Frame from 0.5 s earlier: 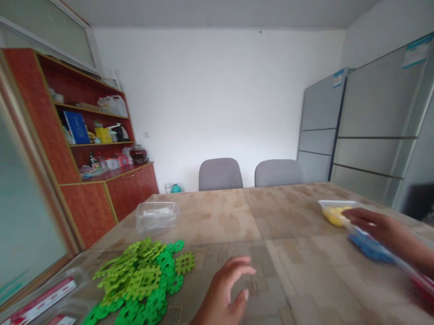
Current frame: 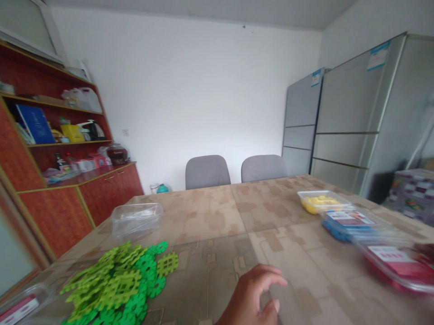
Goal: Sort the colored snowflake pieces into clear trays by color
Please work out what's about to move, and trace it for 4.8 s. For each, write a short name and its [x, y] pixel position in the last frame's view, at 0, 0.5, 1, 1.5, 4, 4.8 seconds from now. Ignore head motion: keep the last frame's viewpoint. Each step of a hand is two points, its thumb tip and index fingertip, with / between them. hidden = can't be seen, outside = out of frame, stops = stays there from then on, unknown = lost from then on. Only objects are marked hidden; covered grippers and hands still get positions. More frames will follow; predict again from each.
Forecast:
clear plastic tray (red pieces): [319, 276] [279, 290] outside outside [203, 320] [204, 317]
clear lid with red and white label: hidden [274, 280] [194, 313] [196, 315] [166, 297] [137, 304]
bunch of red pieces: hidden [281, 297] outside outside outside [197, 324]
left hand: [268, 311]/[285, 284] [227, 319]/[225, 266] [176, 312]/[179, 274] [175, 313]/[181, 297] outside/[187, 270] [131, 264]/[145, 250]

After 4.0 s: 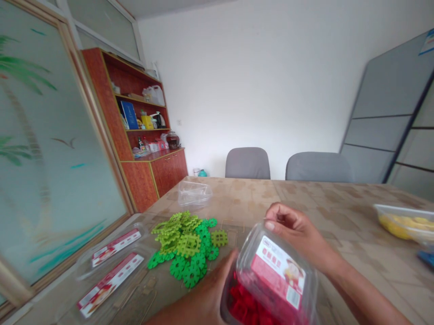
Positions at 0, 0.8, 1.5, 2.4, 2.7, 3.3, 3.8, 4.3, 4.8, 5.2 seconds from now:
clear plastic tray (red pieces): [264, 298] [267, 296] [267, 296] [251, 280] [182, 214] [166, 213] [172, 209] [179, 200] [240, 209] [239, 205]
clear lid with red and white label: [278, 269] [234, 264] [106, 274] [103, 268] stops
bunch of red pieces: [258, 304] [264, 299] [264, 299] [250, 283] [183, 215] [168, 216] [185, 233] [193, 249] stops
left hand: outside/[242, 248] [208, 228]/[211, 220] [105, 241]/[108, 240] [214, 267]/[225, 246] [164, 220]/[165, 200] [155, 221]/[153, 200] [158, 227]/[162, 200] [169, 218]/[160, 193] [230, 200]/[230, 190] [239, 217]/[239, 212]
right hand: [266, 222]/[272, 228] [266, 229]/[261, 234] [266, 255]/[285, 267] [255, 238]/[260, 255] [257, 230]/[255, 240] [252, 242]/[255, 255] [252, 249]/[255, 259] [255, 243]/[256, 251] [275, 229]/[273, 230] [275, 240]/[270, 238]

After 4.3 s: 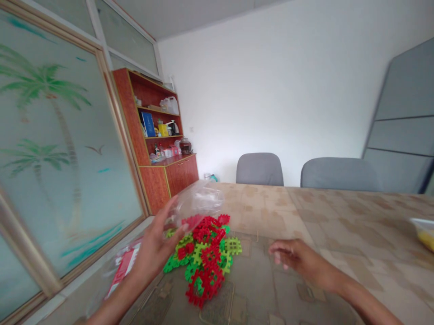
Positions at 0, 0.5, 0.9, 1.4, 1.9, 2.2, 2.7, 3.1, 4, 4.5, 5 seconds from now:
clear plastic tray (red pieces): [195, 205] [253, 216] [252, 212] [240, 202] stops
clear plastic tray (blue pieces): hidden hidden hidden hidden hidden hidden hidden outside outside [362, 263] [272, 305]
clear lid with brown and white label: hidden hidden hidden hidden hidden hidden hidden outside outside [358, 251] [274, 300]
bunch of red pieces: [205, 253] [205, 253] [205, 253] [205, 253] [205, 253] [203, 236] [201, 234] [204, 240] stops
bunch of blue pieces: hidden hidden hidden hidden hidden hidden hidden outside outside [361, 269] [262, 301]
left hand: [186, 223]/[178, 197] [243, 206]/[243, 196] [253, 225]/[252, 220] [232, 205]/[233, 198] [213, 200]/[213, 194] [227, 268]/[236, 247] [200, 271]/[224, 260] [254, 294]/[273, 293] unknown
right hand: [271, 253]/[272, 263] [292, 239]/[289, 241] [293, 251]/[287, 249] [288, 249]/[286, 250] [287, 251]/[284, 252] [288, 247]/[285, 247] [291, 250]/[286, 249] [312, 241]/[308, 244] outside [415, 254]/[418, 268] [318, 295]/outside

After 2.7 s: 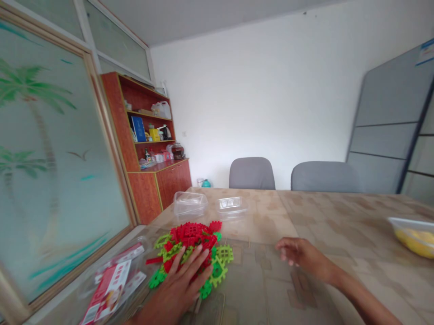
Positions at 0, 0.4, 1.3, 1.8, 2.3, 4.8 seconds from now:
clear plastic tray (blue pieces): hidden outside outside [347, 264] [264, 315] hidden
clear lid with brown and white label: hidden outside outside [344, 252] [265, 309] [269, 287]
bunch of blue pieces: hidden outside outside [347, 270] [253, 312] hidden
left hand: [189, 284]/[215, 270] [245, 305]/[264, 302] unknown
right hand: [281, 256]/[277, 255] [301, 245]/[298, 248] outside [391, 252]/[396, 266] [307, 300]/outside unknown

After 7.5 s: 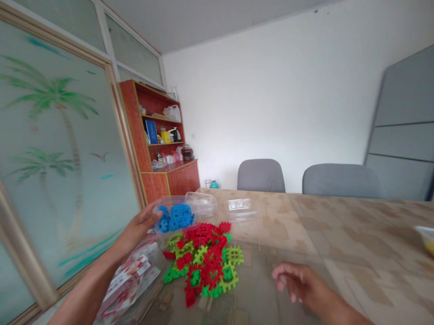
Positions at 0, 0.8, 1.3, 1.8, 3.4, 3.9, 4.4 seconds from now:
clear plastic tray (blue pieces): [174, 216] [176, 217] [179, 210] [226, 189] [242, 204] stops
clear tray of yellow pieces: [427, 239] [427, 239] [427, 239] [427, 239] outside [350, 255] [287, 301]
bunch of blue pieces: [174, 218] [187, 230] [196, 241] stops
left hand: [166, 210]/[162, 200] [176, 221]/[178, 203] [175, 221]/[179, 200] [219, 188]/[215, 180] [271, 260]/[282, 255] [269, 295]/[269, 266] [264, 290]/[264, 277]
right hand: [277, 279]/[274, 285] [273, 283]/[274, 291] [274, 285]/[273, 291] [274, 285]/[272, 291] outside [339, 265]/[344, 273] [297, 276]/[294, 281]

